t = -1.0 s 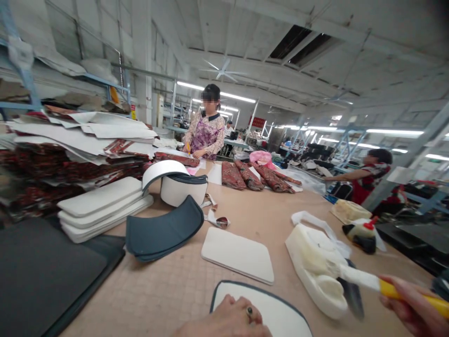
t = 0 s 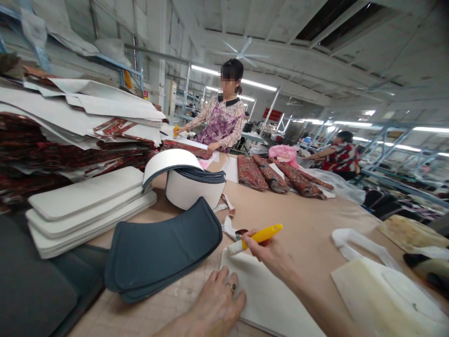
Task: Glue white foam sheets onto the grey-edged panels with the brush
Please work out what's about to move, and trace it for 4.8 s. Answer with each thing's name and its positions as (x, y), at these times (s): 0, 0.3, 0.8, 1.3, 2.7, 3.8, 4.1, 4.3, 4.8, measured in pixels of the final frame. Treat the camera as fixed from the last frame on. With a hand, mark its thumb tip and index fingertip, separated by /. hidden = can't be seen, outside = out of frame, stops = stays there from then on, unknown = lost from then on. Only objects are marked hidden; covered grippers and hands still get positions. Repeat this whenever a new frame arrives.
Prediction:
yellow-handled glue brush: (257, 238) (268, 244) (351, 276) (257, 277) outside hidden hidden hidden outside
left hand: (235, 315)/(241, 296) (234, 314)/(243, 295) (231, 300)/(245, 296) (223, 276)/(241, 262) outside outside outside outside outside/(279, 313)
right hand: (242, 236)/(242, 241) (257, 242)/(256, 247) (333, 270)/(332, 278) (241, 279)/(244, 288) outside unknown

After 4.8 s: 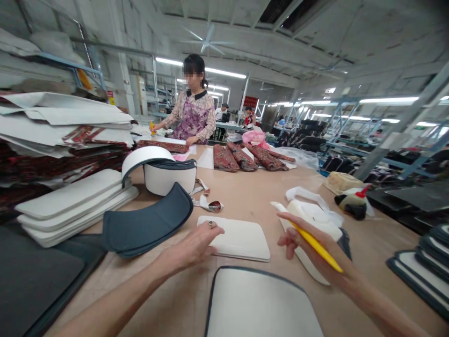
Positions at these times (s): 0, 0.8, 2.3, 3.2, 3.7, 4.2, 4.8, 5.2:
yellow-handled glue brush: (307, 238) (265, 238) (284, 194) outside outside outside outside outside
white foam sheet: (234, 238) (233, 237) (236, 201) outside outside outside (268, 324) (267, 322)
left hand: (215, 253)/(225, 238) (201, 242)/(209, 242) (205, 223)/(200, 197) (223, 325)/(220, 267) (213, 331)/(225, 301) (216, 329)/(225, 298) (228, 314)/(226, 290) (226, 313)/(224, 287)
right hand: (289, 231)/(277, 220) (255, 253)/(251, 234) (269, 200)/(271, 186) outside/(374, 308) unknown

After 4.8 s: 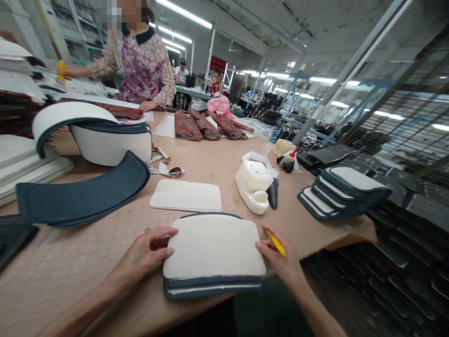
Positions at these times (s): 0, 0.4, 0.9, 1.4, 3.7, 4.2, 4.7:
yellow-handled glue brush: (275, 242) (272, 245) (271, 247) (269, 248) hidden hidden hidden
white foam sheet: (214, 247) (216, 246) (212, 248) (205, 252) (212, 248) stops
left hand: (178, 247)/(180, 234) (178, 248)/(179, 233) (173, 251)/(180, 235) (166, 251)/(179, 235) (203, 269)/(206, 240) unknown

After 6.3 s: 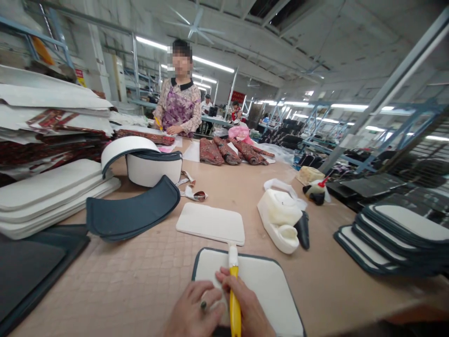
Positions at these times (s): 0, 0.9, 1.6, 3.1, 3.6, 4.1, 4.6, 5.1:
yellow-handled glue brush: (234, 292) (275, 287) (277, 285) hidden hidden (272, 235) hidden (324, 292)
grey-edged panel: (135, 211) (135, 211) (135, 211) (138, 212) (149, 206) (66, 148) (244, 250) (251, 281)
right hand: (224, 306)/(216, 281) (268, 282)/(259, 269) (275, 288)/(263, 268) unknown

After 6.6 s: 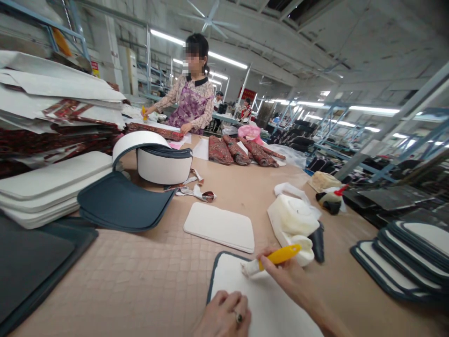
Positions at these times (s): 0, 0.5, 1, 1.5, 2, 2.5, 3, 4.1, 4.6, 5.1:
yellow-handled glue brush: (272, 258) (351, 291) (261, 304) outside (272, 209) (207, 197) (264, 212) (225, 211) (274, 224) (247, 202)
left hand: (247, 315)/(248, 314) (226, 310)/(251, 296) (219, 292)/(248, 271) (218, 296)/(251, 277) (199, 233)/(209, 231) (199, 245)/(202, 239) (185, 236)/(203, 230) (193, 225)/(203, 226) (197, 230)/(202, 226) (196, 236)/(199, 232)
right hand: (261, 256)/(259, 261) (324, 286)/(316, 284) (246, 302)/(244, 310) outside (262, 205)/(256, 207) (199, 197)/(199, 202) (256, 210)/(255, 214) (221, 213)/(218, 215) (269, 226)/(268, 229) (239, 202)/(238, 205)

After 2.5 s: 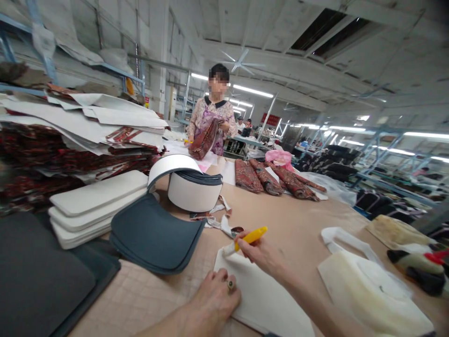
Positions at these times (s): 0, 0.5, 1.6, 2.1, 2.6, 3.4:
yellow-handled glue brush: (246, 240) (329, 278) (272, 267) (354, 308) (303, 259) (316, 252)
left hand: (233, 311)/(236, 300) (216, 292)/(239, 287) (227, 276)/(238, 280) (231, 285)/(238, 280) (230, 294)/(233, 288) (228, 286)/(227, 293)
right hand: (237, 238)/(235, 243) (316, 273)/(312, 276) (268, 271)/(261, 271) (345, 310)/(342, 312) (291, 256)/(286, 258) (305, 251)/(296, 250)

